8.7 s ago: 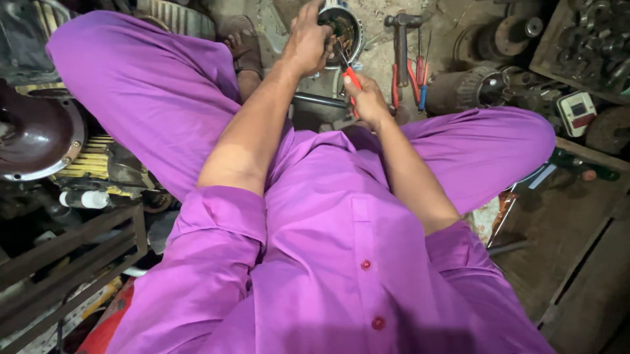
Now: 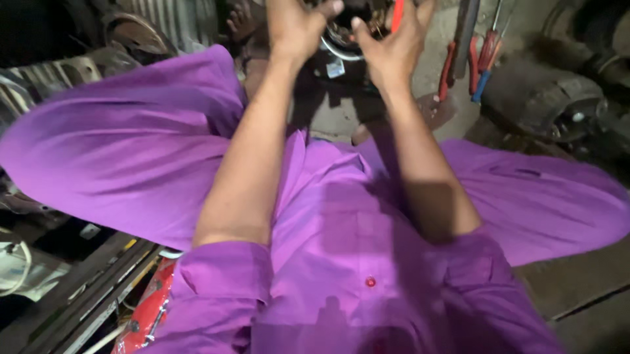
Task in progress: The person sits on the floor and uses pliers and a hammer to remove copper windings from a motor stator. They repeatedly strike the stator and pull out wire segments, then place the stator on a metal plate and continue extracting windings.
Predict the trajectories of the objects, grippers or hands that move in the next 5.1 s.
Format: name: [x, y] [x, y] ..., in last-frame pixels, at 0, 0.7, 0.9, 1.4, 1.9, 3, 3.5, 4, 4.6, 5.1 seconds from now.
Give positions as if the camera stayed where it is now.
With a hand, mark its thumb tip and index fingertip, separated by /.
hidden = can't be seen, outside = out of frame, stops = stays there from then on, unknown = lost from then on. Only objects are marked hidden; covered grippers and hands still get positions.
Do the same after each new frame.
motor stator with copper windings: [346, 28] [362, 14] [358, 15] [352, 24] [345, 34] [360, 19] [367, 25] [358, 31] [356, 34] [356, 37]
red-handled cutting pliers: [396, 15] [454, 9] [462, 28] [436, 40] [412, 50] [397, 56] stops
blue-handled screwdriver with orange shaft: [484, 77] [484, 77] [484, 77] [484, 77] [484, 77] [519, 47] [391, 128] [441, 93] [409, 81] [389, 107]
right hand: [356, 22]/outside [423, 4]/[430, 16] [449, 8]/[445, 29] unknown

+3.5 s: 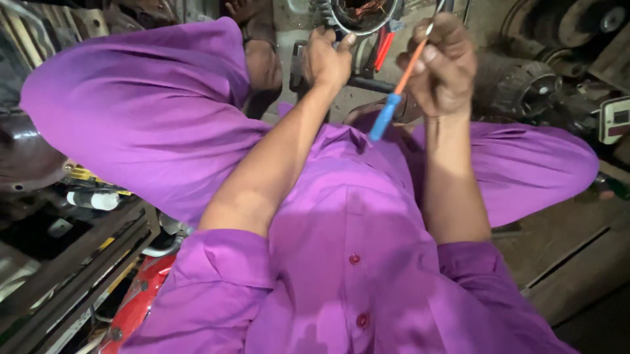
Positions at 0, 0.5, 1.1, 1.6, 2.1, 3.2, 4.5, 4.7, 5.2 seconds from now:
motor stator with copper windings: [362, 12] [355, 16] [352, 19] [353, 22] [359, 3] outside outside outside outside
red-handled cutting pliers: [384, 46] [384, 46] [384, 46] [384, 46] [384, 46] outside [370, 46] [371, 43] [408, 24]
blue-handled screwdriver with orange shaft: [399, 93] [441, 60] [409, 56] [390, 80] hidden outside stops
left hand: [353, 37]/[339, 33] [352, 34]/[338, 31] [354, 36]/[338, 34] [355, 34]/[339, 34] [335, 7]/[321, 4] outside outside outside outside
right hand: [431, 53]/[439, 25] [390, 33]/[385, 26] [366, 32]/[368, 26] [367, 32]/[370, 21] unknown

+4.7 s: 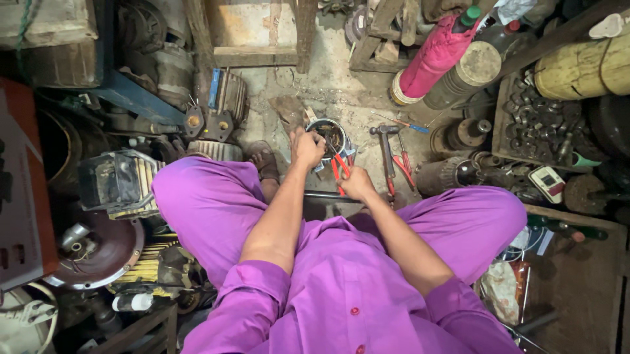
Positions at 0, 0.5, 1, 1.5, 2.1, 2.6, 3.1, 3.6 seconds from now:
red-handled cutting pliers: [339, 166] [357, 150] [359, 164] hidden hidden [364, 162] stops
left hand: [327, 138]/[324, 138] [319, 127]/[316, 124] [325, 134]/[318, 120] [323, 147]/[328, 130] [320, 145]/[321, 140] [318, 149]/[321, 131] [319, 117]/[313, 112] [314, 103]/[304, 98]
right hand: [333, 179]/[343, 180] [344, 157]/[346, 156] [351, 153]/[363, 148] [321, 127]/[339, 113] [323, 113]/[334, 117] [346, 107]/[349, 113] [350, 125]/[338, 151] [343, 133]/[338, 146]

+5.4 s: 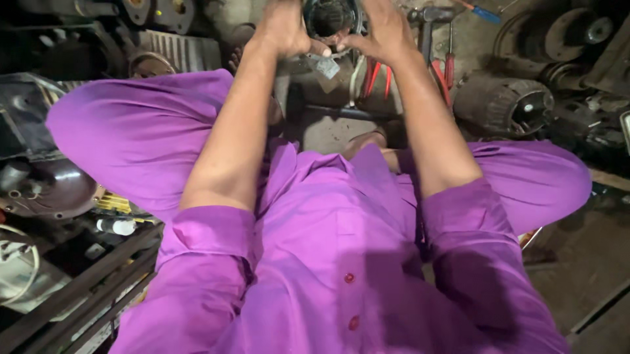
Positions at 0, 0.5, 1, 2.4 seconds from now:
motor stator with copper windings: hidden hidden [330, 34] [315, 26]

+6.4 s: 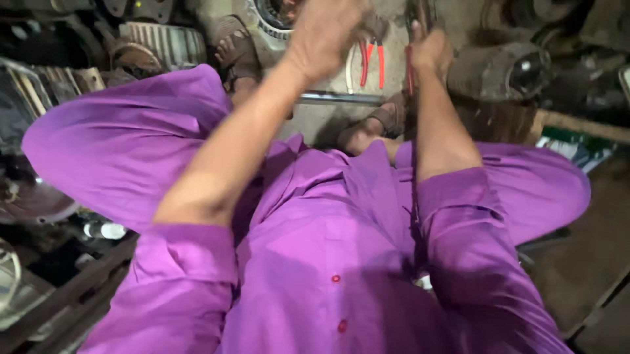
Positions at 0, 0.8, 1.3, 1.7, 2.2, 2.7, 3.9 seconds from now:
motor stator with copper windings: [278, 14] [278, 14] outside outside [302, 1] outside outside
pliers with one white and one red handle: [356, 61] [371, 23] [326, 2] outside [331, 5] outside [312, 25]
right hand: [409, 11]/[426, 30] [364, 50]/[359, 41] [388, 62]/[349, 50] [386, 50]/[350, 43] [362, 64]/[361, 43] [327, 40]/[349, 17] [356, 63]/[357, 46]

